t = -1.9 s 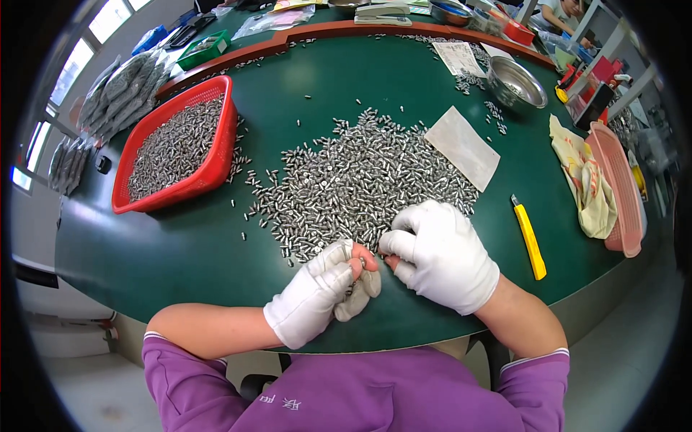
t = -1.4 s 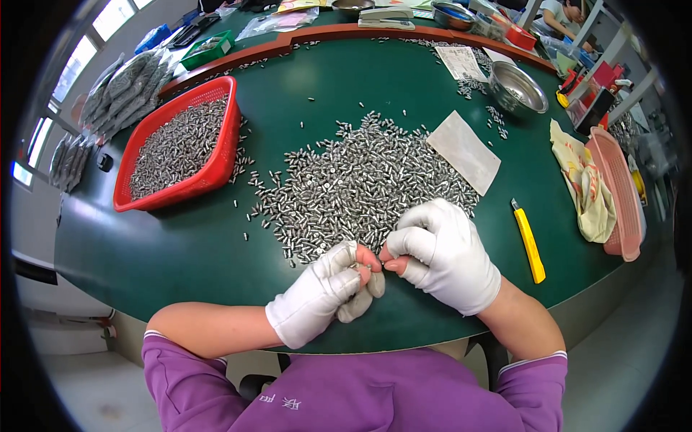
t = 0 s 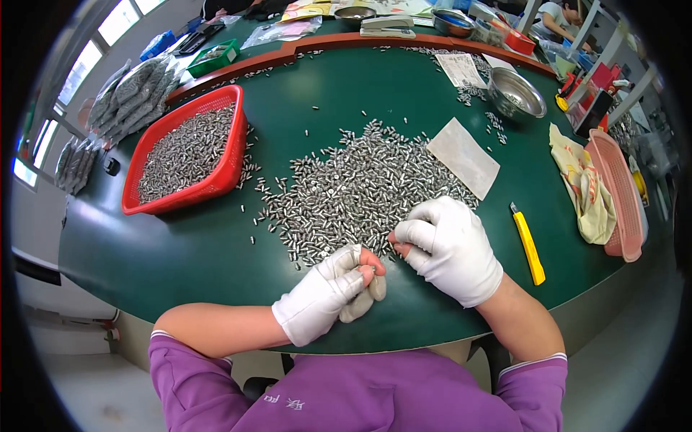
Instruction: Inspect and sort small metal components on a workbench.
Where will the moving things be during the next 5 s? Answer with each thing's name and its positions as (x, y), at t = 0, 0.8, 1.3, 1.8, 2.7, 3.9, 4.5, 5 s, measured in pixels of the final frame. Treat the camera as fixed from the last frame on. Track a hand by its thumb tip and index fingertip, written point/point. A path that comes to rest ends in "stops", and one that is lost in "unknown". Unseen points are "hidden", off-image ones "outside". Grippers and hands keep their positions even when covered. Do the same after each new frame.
yellow utility knife: (528, 244) (528, 244) (533, 239) (412, 340) (383, 333) (242, 345) (242, 346) (537, 230)
left hand: (371, 266)/(380, 270) (186, 145)/(184, 139) (342, 320)/(341, 313) (337, 318)/(339, 314) (345, 323)/(342, 320) outside outside (319, 298)/(314, 289)
right hand: (404, 245)/(402, 238) (453, 204)/(455, 196) (537, 251)/(547, 243) (422, 365)/(418, 325) (405, 366)/(384, 331) (250, 376)/(259, 369) (252, 376)/(252, 356) (538, 250)/(546, 226)

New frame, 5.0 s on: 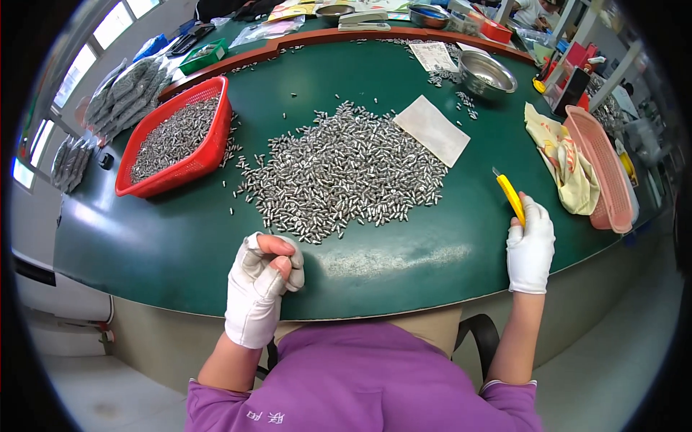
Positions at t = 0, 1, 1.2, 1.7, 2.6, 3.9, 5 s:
yellow utility knife: (511, 198) (502, 208) stops
left hand: (285, 258)/(282, 250) (370, 267)/(368, 266) (366, 265)/(369, 271) (360, 259)/(371, 273) (367, 263)/(370, 263) (325, 224)/(372, 231) (349, 257)/(362, 254)
right hand: (517, 221)/(523, 196) (373, 269)/(371, 258) (372, 267)/(370, 256) (386, 264)/(381, 253) (377, 266)/(382, 253) (365, 273)/(362, 253) (374, 269)/(370, 251)

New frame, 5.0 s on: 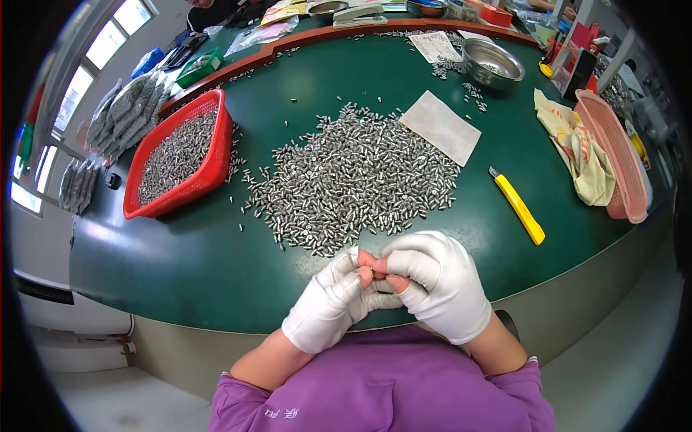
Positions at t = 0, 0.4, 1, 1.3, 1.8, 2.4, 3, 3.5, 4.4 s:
small silver metal part: hidden hidden hidden hidden hidden hidden (387, 277) (380, 273) (358, 273)
left hand: (363, 271)/(376, 265) (366, 270)/(378, 263) (376, 277)/(384, 278) (378, 279)/(383, 275) (366, 269)/(379, 263) (360, 266)/(375, 262) (379, 273)/(388, 263) (374, 267)/(382, 269) (359, 271)/(355, 270)
right hand: (390, 280)/(384, 262) (388, 283)/(386, 260) (388, 282)/(392, 272) (389, 282)/(393, 272) (518, 58)/(523, 56) (434, 224)/(435, 219) (394, 278)/(397, 262) (382, 283)/(386, 266) (512, 220)/(526, 192)

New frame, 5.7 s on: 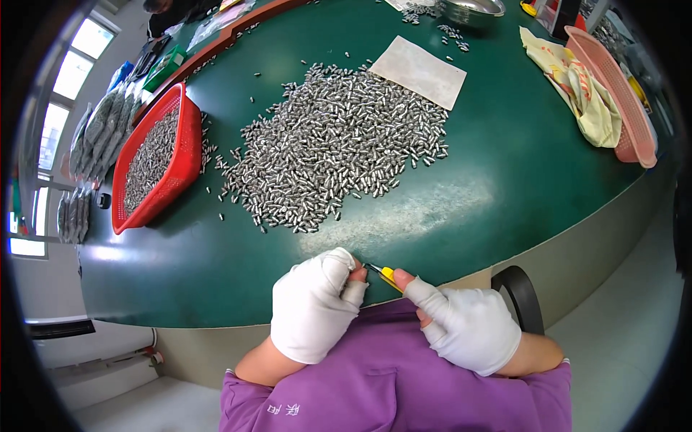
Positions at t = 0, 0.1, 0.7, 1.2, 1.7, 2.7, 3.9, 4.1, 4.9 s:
yellow utility knife: (398, 282) (397, 281) (425, 231) (508, 158) stops
small silver metal part: (364, 267) (365, 267) (360, 265) (315, 255) hidden hidden hidden hidden hidden
left hand: (360, 273)/(350, 276) (360, 274)/(350, 276) (353, 273)/(346, 268) (296, 244)/(311, 244) (308, 252)/(313, 238) (324, 227)/(335, 225) (324, 246)/(331, 238) (334, 244)/(337, 241) (331, 244)/(330, 238)
right hand: (428, 315)/(400, 271) (428, 314)/(399, 270) (465, 266)/(437, 218) (433, 198)/(430, 190) (397, 179)/(399, 172) (351, 225)/(342, 209) (347, 237)/(339, 215) (345, 252)/(339, 227) (350, 237)/(338, 224)

